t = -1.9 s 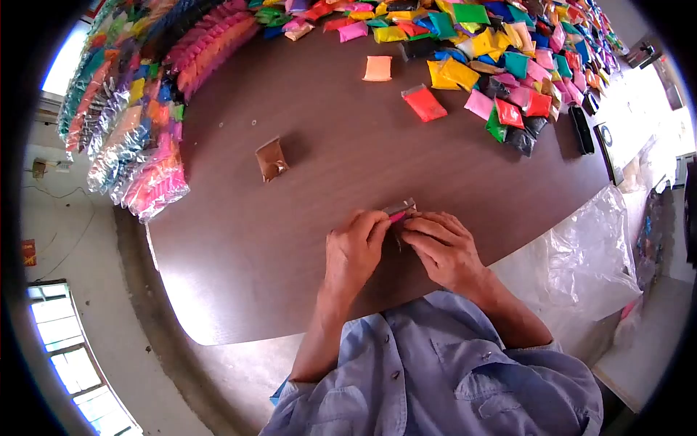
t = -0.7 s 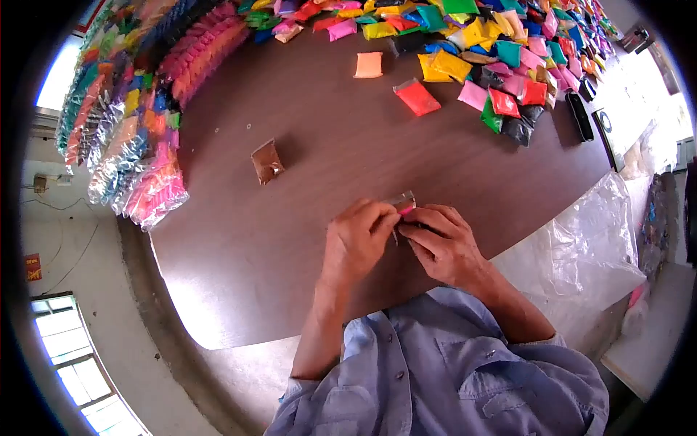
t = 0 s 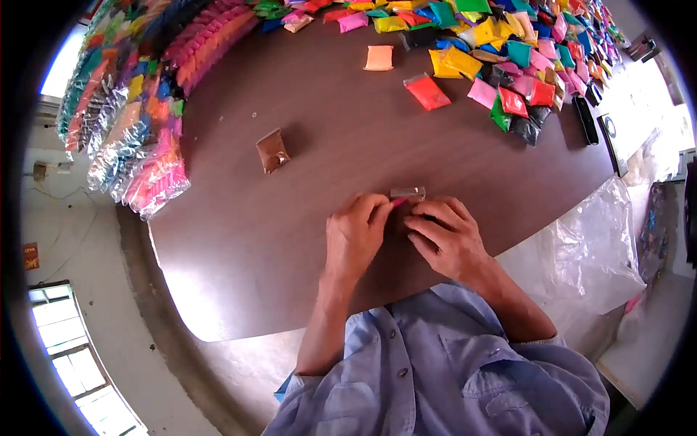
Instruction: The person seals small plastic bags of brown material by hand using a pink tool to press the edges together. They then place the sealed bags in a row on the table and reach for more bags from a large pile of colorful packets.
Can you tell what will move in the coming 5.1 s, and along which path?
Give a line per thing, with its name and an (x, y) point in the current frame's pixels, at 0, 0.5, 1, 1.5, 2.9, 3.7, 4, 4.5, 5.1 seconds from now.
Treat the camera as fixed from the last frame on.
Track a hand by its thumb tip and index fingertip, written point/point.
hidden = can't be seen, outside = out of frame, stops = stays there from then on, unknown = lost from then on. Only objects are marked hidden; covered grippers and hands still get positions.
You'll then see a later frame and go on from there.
pink plastic tool: (396, 203) (399, 210) (396, 216) (392, 216) (394, 215) (395, 198) (392, 187) (381, 191) (390, 211)
left hand: (385, 205)/(381, 201) (388, 214)/(386, 210) (387, 222)/(383, 220) (383, 223)/(379, 222) (384, 222)/(381, 220) (382, 203)/(379, 200) (386, 191)/(383, 190) (373, 199)/(370, 198) (382, 220)/(377, 218)
right hand: (416, 233)/(410, 222) (417, 231)/(413, 220) (416, 223)/(412, 210) (412, 222)/(416, 208) (404, 227)/(412, 201) (409, 223)/(411, 210) (408, 222)/(410, 208) stops

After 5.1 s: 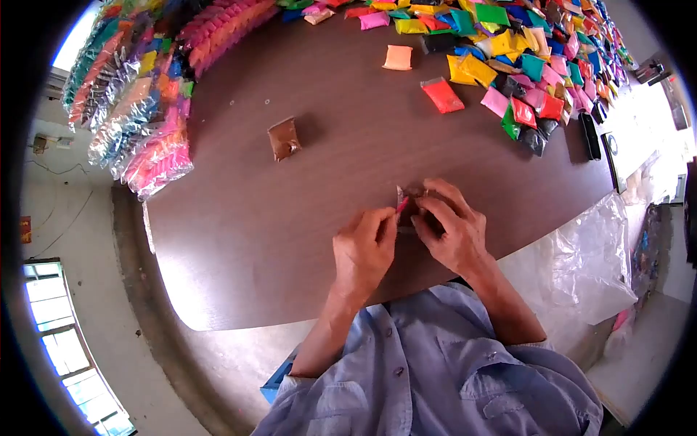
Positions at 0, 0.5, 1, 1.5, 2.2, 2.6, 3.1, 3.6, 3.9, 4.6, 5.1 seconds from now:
pink plastic tool: (401, 207) (404, 214) (401, 208) (396, 206) (382, 201) (382, 200) (401, 206) (418, 194) (408, 183) (397, 201) (253, 199)
left hand: (391, 216)/(387, 213) (396, 221)/(392, 218) (389, 217)/(387, 214) (385, 215)/(382, 214) (374, 209)/(371, 208) (376, 209)/(373, 206) (390, 214)/(388, 211) (406, 198)/(404, 196) (397, 189)/(396, 186) (385, 207)/(384, 204) (251, 207)/(251, 208)
right hand: (417, 215)/(424, 202) (417, 213)/(421, 197) (416, 213)/(426, 201) (411, 218)/(424, 201) (413, 216)/(424, 200) (411, 215)/(420, 195) (412, 214)/(423, 200) (413, 211)/(424, 201) (415, 211)/(424, 201) (419, 214)/(424, 206) (416, 245)/(413, 214)

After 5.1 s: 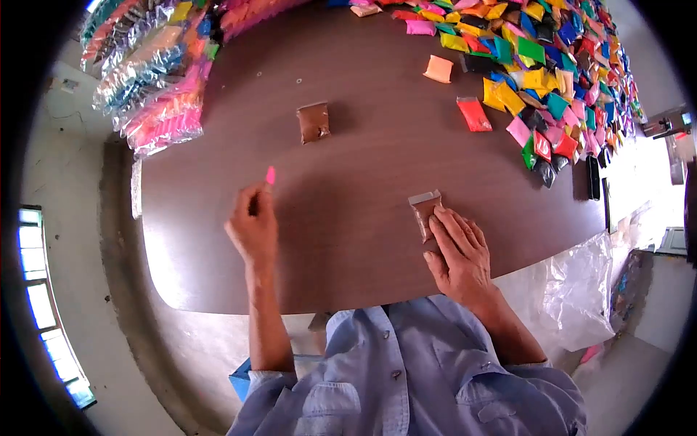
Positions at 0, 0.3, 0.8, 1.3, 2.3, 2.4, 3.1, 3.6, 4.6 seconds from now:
pink plastic tool: (270, 178) (233, 139) (237, 141) stops
small brown clay bag: (426, 213) (428, 213) (427, 212) (427, 212) (346, 112) (344, 113) (343, 112) (349, 114) (349, 114)
left hand: (267, 186)/(265, 187) (230, 146)/(231, 149) (233, 145)/(233, 148) (237, 146)/(236, 149) (237, 146)/(236, 148) (237, 145)/(236, 146) (237, 149)/(238, 150) stops
right hand: (430, 252)/(434, 221) (426, 255)/(432, 223) (416, 260)/(426, 218) (417, 255)/(427, 216) (348, 133)/(345, 110) (345, 135)/(342, 113) (348, 136)/(344, 109) (446, 66)/(447, 54) (463, 1)/outside

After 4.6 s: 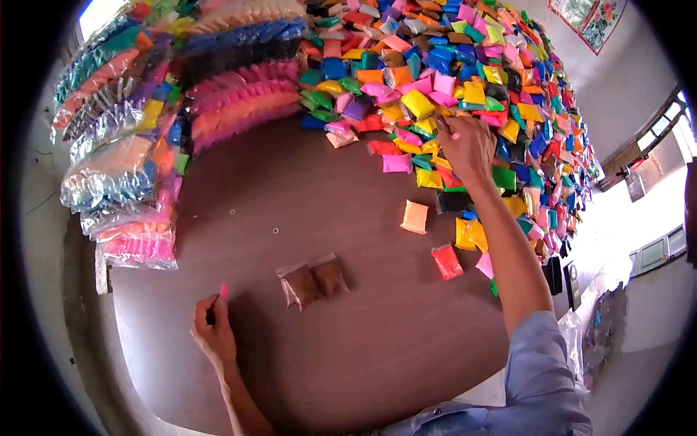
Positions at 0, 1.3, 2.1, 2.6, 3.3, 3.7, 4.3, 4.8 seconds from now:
pink plastic tool: (223, 292) (222, 289) (221, 290) (244, 345) (245, 352) stops
small brown clay bag: hidden (494, 166) (503, 177) (415, 331) (396, 350) (403, 354) (396, 348) (398, 349)
left hand: (218, 300)/(216, 299) (216, 297)/(214, 298) (213, 297)/(212, 294) (251, 352)/(246, 351) (390, 355)/(386, 347) (408, 366)/(398, 361) (389, 359)/(386, 357) (388, 358)/(385, 355)
right hand: (443, 132)/(447, 124) (498, 173)/(497, 169) (505, 184)/(505, 179) (423, 334)/(416, 324) (405, 354)/(402, 339) (414, 345)/(408, 340) (406, 356)/(400, 344) (410, 362)/(405, 342)

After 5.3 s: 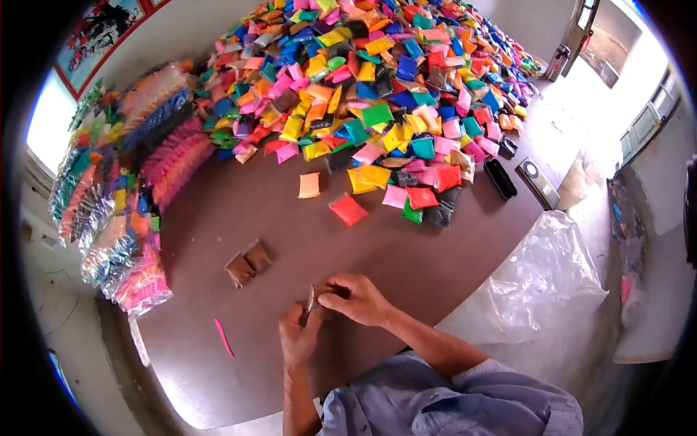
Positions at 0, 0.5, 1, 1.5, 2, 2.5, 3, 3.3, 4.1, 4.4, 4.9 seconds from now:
left hand: (318, 309)/(317, 308) (323, 312)/(321, 308) (322, 312)/(319, 312) (314, 311)/(314, 314) (321, 312)/(320, 309) (324, 309)/(320, 310) (318, 310)/(311, 307) (250, 279)/(236, 269) (243, 281)/(237, 273) (259, 298)/(241, 283) (310, 307)/(307, 298)

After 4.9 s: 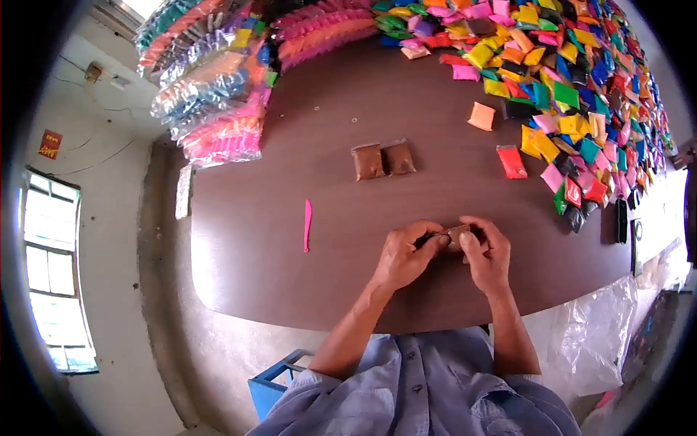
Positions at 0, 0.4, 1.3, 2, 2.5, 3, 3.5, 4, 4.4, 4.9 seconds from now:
small brown clay bag: (455, 238) (453, 241) (458, 238) (452, 252) (445, 256) (447, 239) (454, 232) (453, 235) (454, 247) (449, 250)
left hand: (438, 239)/(438, 228) (450, 246)/(445, 232) (453, 242)/(447, 230) (442, 239)/(439, 229) (442, 238)/(440, 233) (445, 242)/(440, 237) (446, 243)/(439, 246) (445, 240)/(441, 240) stops

